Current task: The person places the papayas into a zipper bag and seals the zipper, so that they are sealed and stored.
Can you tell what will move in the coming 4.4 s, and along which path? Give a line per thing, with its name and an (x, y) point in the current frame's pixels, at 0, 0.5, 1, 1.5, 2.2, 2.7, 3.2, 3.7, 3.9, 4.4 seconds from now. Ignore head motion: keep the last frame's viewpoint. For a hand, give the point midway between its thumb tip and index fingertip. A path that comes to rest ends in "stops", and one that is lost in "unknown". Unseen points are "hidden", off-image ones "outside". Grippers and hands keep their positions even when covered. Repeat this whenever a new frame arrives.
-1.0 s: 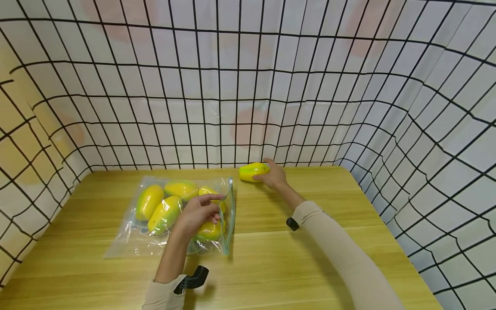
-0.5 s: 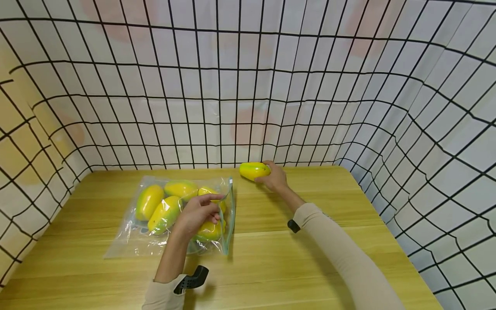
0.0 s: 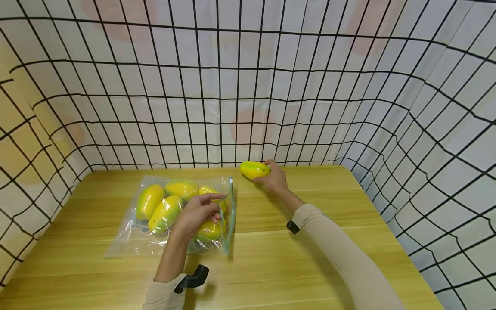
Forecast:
yellow-green papaya: (255, 171) (255, 171) (254, 171) (250, 177) (250, 185) (248, 195) (246, 207) (245, 214) (245, 215) (241, 220)
right hand: (263, 171) (262, 170) (261, 171) (258, 176) (259, 183) (258, 193) (255, 204) (254, 212) (253, 213) (249, 216)

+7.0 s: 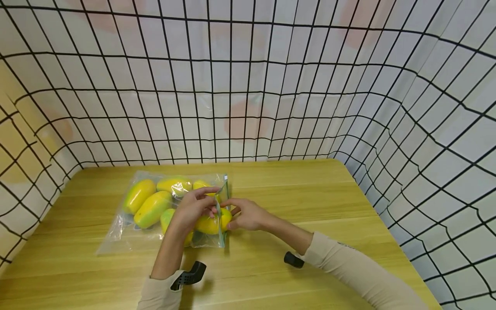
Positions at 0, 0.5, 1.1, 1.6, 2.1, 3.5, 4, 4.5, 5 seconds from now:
yellow-green papaya: (213, 221) (209, 221) (203, 222) (201, 223) stops
left hand: (222, 194) (223, 194) (223, 193) (223, 193) (223, 194) (227, 198) (225, 169) (227, 168) (228, 173)
right hand: (226, 216) (223, 215) (222, 217) (221, 218) (222, 216) (241, 199) (240, 186) (236, 178) (233, 178)

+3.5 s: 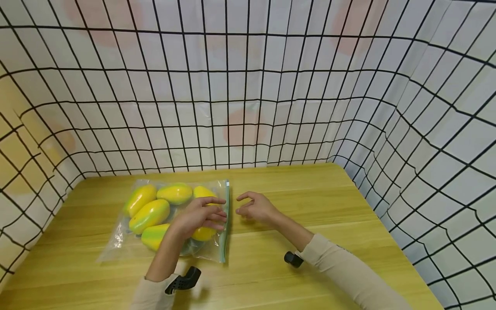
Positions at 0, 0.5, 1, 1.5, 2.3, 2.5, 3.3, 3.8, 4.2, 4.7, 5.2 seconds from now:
left hand: (227, 203) (224, 175) (226, 174) (227, 179) (227, 180) (227, 180) (224, 177) (220, 175) (216, 173) (212, 169) (210, 168)
right hand: (240, 205) (239, 192) (236, 184) (232, 184) (230, 183) (229, 182) (228, 190) (227, 203) (226, 216) (227, 236) (230, 247)

